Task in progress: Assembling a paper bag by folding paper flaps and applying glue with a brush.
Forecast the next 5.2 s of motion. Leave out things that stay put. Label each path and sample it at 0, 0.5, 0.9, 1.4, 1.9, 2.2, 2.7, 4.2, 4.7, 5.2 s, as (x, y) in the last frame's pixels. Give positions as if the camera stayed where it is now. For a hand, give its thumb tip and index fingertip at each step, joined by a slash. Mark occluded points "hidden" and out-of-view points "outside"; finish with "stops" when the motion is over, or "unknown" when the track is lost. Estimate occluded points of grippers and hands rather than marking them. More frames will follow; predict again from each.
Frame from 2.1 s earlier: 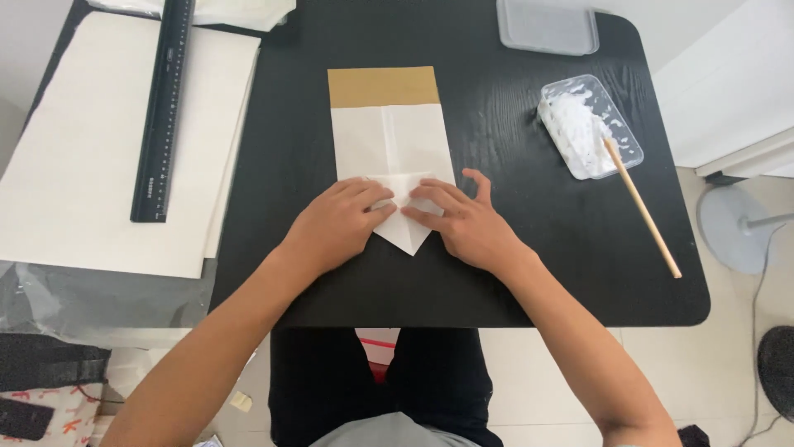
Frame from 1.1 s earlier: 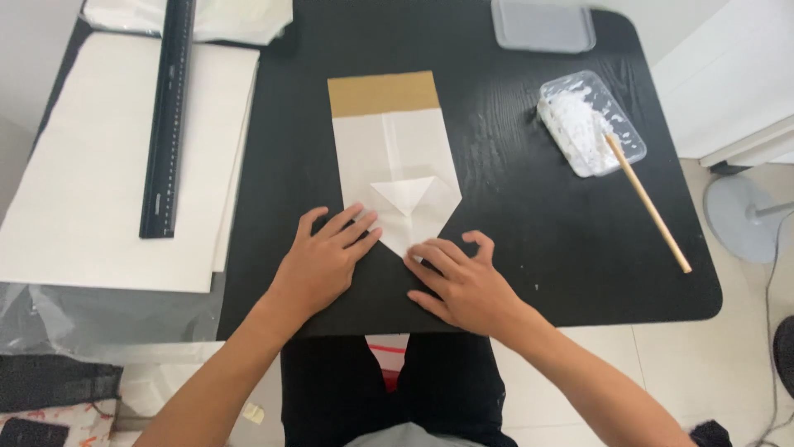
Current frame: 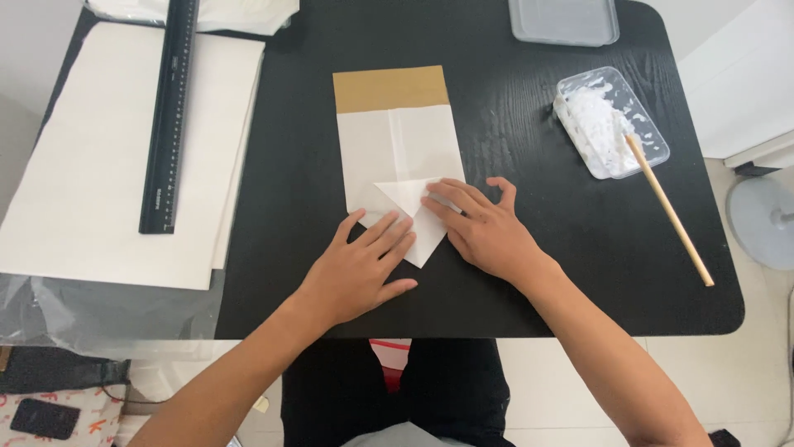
left hand: (411, 281)/(415, 236) (413, 278)/(416, 234) (415, 282)/(421, 249) (416, 299)/(422, 261) (398, 287)/(391, 240) (406, 296)/(409, 256) (415, 300)/(425, 270) (405, 285)/(408, 255) (407, 284)/(410, 246) (411, 271)/(407, 221)
right hand: (452, 222)/(426, 204) (447, 265)/(429, 258) (456, 270)/(426, 271) (463, 269)/(429, 261) (461, 268)/(434, 254) (460, 270)/(433, 254) (459, 269)/(431, 255) (453, 245)/(420, 227) (445, 243)/(413, 227) (446, 244)/(411, 226)

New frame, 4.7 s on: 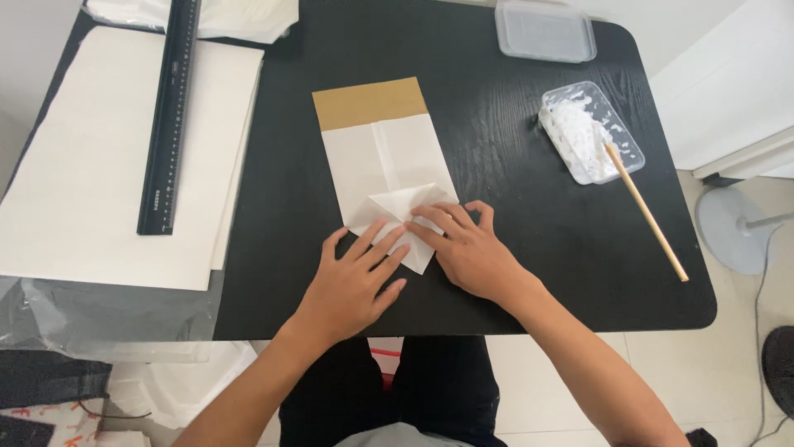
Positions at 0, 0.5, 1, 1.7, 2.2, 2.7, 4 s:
white paper bag with brown band: (388, 169) (389, 167) (388, 166) (388, 171) (388, 183) (389, 225) (392, 257)
left hand: (406, 282)/(408, 245) (409, 270)/(404, 222) (409, 274)/(408, 228) (406, 274)/(413, 245) (404, 327)/(408, 279) (393, 339)/(386, 307) (373, 351)/(369, 350)
right hand: (440, 243)/(410, 227) (442, 243)/(408, 227) (437, 280)/(413, 264) (422, 305)/(415, 270) (419, 330)/(408, 287) (415, 344)/(417, 298) (437, 343)/(438, 341)

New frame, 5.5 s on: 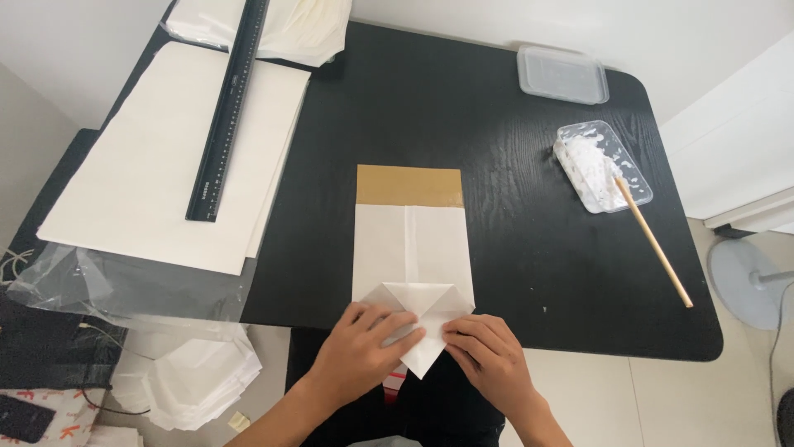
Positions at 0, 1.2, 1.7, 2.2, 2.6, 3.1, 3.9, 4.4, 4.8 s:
white paper bag with brown band: (412, 258) (415, 251) (418, 257) (413, 239) (401, 216) (392, 197) (398, 183) stops
wooden-handled glue brush: (650, 236) (650, 236) (650, 236) (650, 236) (650, 236) (650, 236) (650, 236) (712, 180) (716, 172)
left hand: (411, 344)/(419, 333) (402, 342)/(399, 338) (395, 338)/(396, 341) (400, 312)/(403, 313) (404, 294)/(416, 276) (402, 274)/(411, 251) (403, 269)/(408, 253) (406, 270)/(412, 256) (407, 270)/(413, 258)
right hand: (445, 342)/(446, 338) (446, 341)/(449, 332) (449, 340)/(452, 341) (452, 312)/(452, 308) (446, 296)/(444, 278) (408, 309)/(413, 275) (601, 263)/(642, 257) (692, 174)/(689, 176) (691, 172)/(688, 175)

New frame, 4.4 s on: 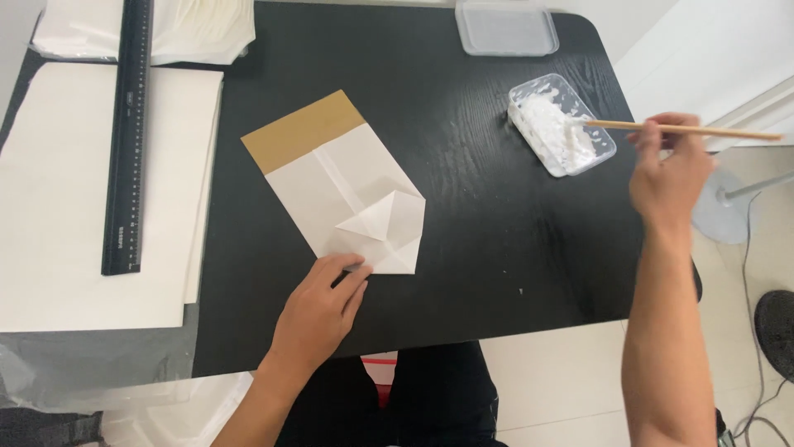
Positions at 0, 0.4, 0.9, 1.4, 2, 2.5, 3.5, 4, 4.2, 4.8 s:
wooden-handled glue brush: (674, 129) (676, 121) (686, 121) (670, 142) (676, 92) (673, 113) (540, 241) stops
left hand: (363, 284)/(368, 267) (365, 284)/(369, 269) (363, 282)/(368, 267) (362, 282)/(368, 263) (362, 282)/(368, 263) (362, 281)/(369, 264) (371, 290)/(374, 283) stops
right hand: (652, 124)/(649, 126) (651, 122)/(648, 125) (716, 115)/(709, 117) (680, 137)/(683, 139) (686, 79)/(659, 108) (683, 100)/(673, 113) (525, 239)/(520, 238) stops

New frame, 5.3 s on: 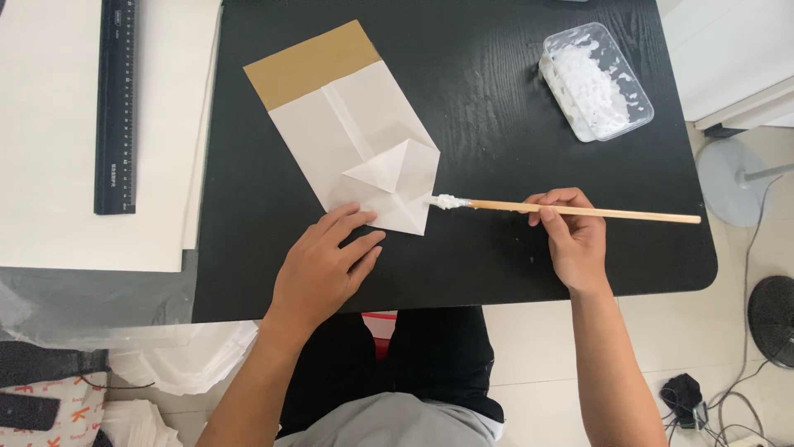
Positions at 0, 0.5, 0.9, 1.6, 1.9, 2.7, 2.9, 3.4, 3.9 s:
wooden-handled glue brush: (564, 210) (565, 212) (565, 209) (561, 218) (565, 212) (575, 215) (573, 207) (544, 186) (532, 204)
right hand: (541, 206)/(538, 206) (539, 207)/(537, 208) (540, 203)/(538, 203) (535, 213)/(534, 214) (537, 207)/(535, 206) (548, 207)/(545, 207) (536, 197)/(528, 197) (497, 185)/(491, 190) (480, 206)/(471, 208)

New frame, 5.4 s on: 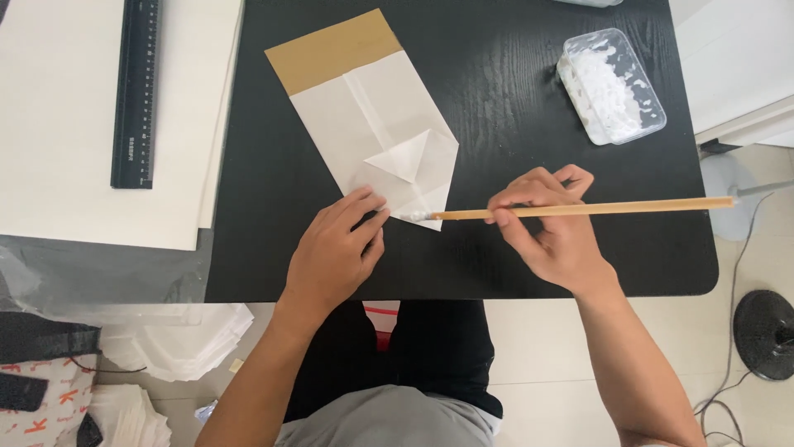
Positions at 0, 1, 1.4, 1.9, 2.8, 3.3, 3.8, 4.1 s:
wooden-handled glue brush: (568, 210) (584, 213) (600, 212) (607, 214) (628, 201) (620, 193) (616, 214) (609, 193)
right hand: (497, 208)/(490, 207) (503, 211)/(499, 212) (510, 207)/(504, 212) (520, 213)/(517, 220) (539, 184)/(538, 182) (525, 181)/(527, 177) (517, 209)/(519, 211) (516, 187)/(522, 185)

